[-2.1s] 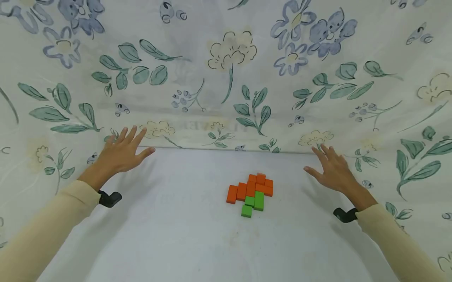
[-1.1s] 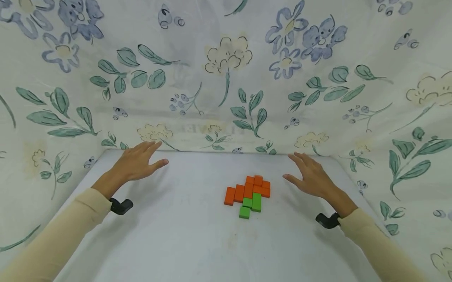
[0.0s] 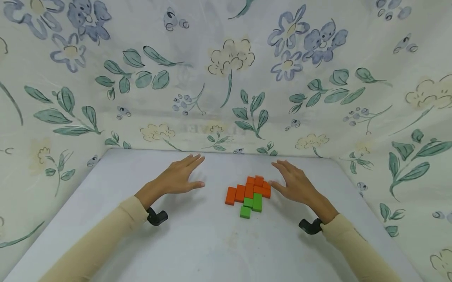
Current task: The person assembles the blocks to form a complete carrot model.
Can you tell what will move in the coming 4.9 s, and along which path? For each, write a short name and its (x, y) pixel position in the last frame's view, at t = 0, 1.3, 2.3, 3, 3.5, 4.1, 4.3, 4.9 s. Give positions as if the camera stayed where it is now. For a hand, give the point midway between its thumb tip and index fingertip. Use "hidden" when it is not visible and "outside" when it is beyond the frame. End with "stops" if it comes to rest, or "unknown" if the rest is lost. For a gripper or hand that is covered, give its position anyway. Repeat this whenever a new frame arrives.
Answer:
orange rectangular block: (230, 196) (231, 196) (215, 188) (193, 189) stops
orange rectangular block: (240, 193) (240, 193) (240, 193) (239, 193) (240, 193) (237, 187) (231, 184) (209, 188)
left hand: (199, 172) (226, 194) (211, 190) (189, 191) stops
right hand: (266, 174) (249, 179) (238, 188) (237, 194) (235, 195) (234, 188) (228, 184) (204, 189)

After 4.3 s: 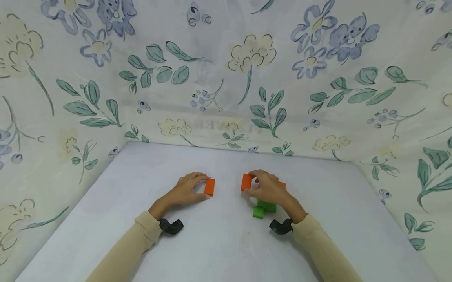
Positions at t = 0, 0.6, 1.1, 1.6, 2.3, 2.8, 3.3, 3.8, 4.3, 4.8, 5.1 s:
orange rectangular block: (246, 183) (223, 185) (218, 188) stops
right hand: (242, 183) (218, 186) (214, 188) (213, 189) (214, 187) (214, 187) (214, 187) (233, 182) (260, 191) stops

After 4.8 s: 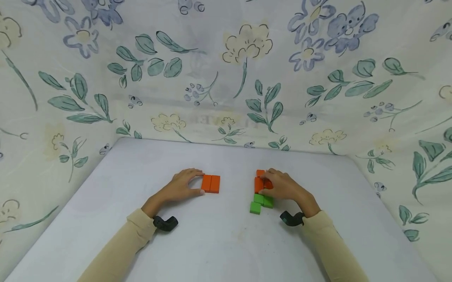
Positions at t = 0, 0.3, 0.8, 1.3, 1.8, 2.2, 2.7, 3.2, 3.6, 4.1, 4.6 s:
orange rectangular block: (258, 185) (259, 185) (258, 185) (257, 181) (250, 177) (242, 178) (234, 178) (228, 179) (225, 180) (224, 184) (224, 184)
right hand: (257, 187) (256, 186) (254, 187) (253, 182) (246, 177) (239, 179) (230, 180) (224, 180) (221, 182) (219, 185) (219, 186)

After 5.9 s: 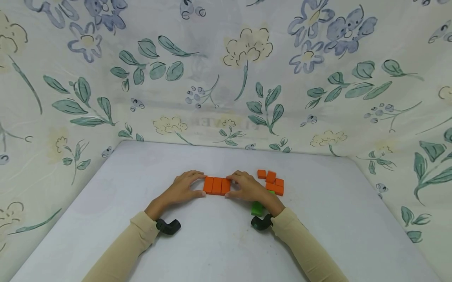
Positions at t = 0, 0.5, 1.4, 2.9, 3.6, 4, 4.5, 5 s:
small orange cube: (280, 183) (280, 183) hidden (280, 181) (280, 181) (280, 181) (283, 178) (269, 179)
right hand: (221, 187) (221, 187) (261, 181) (278, 183) (278, 182) (279, 182) (281, 179) (267, 180)

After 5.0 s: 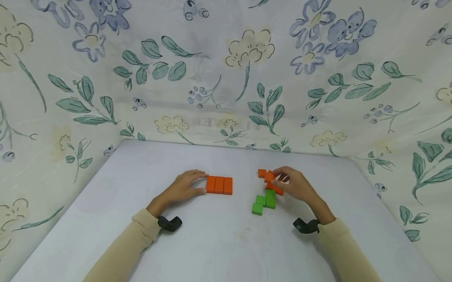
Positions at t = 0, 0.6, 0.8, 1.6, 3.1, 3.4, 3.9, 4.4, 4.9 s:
small orange cube: (270, 178) (254, 181) (249, 181) (226, 186) (214, 196) stops
right hand: (268, 179) (254, 181) (248, 182) (223, 188) (212, 198) (213, 198) (213, 198) (218, 185) (254, 167)

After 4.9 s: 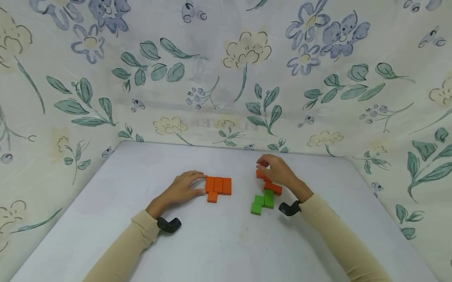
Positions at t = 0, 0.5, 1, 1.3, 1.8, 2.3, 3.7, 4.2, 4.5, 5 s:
small orange cube: (260, 174) (261, 173) (260, 173) (259, 173) (253, 171) (241, 181) (223, 197) stops
right hand: (252, 167) (258, 174) (258, 175) (257, 174) (251, 172) (239, 182) (220, 198) (218, 199) (216, 198) (214, 197)

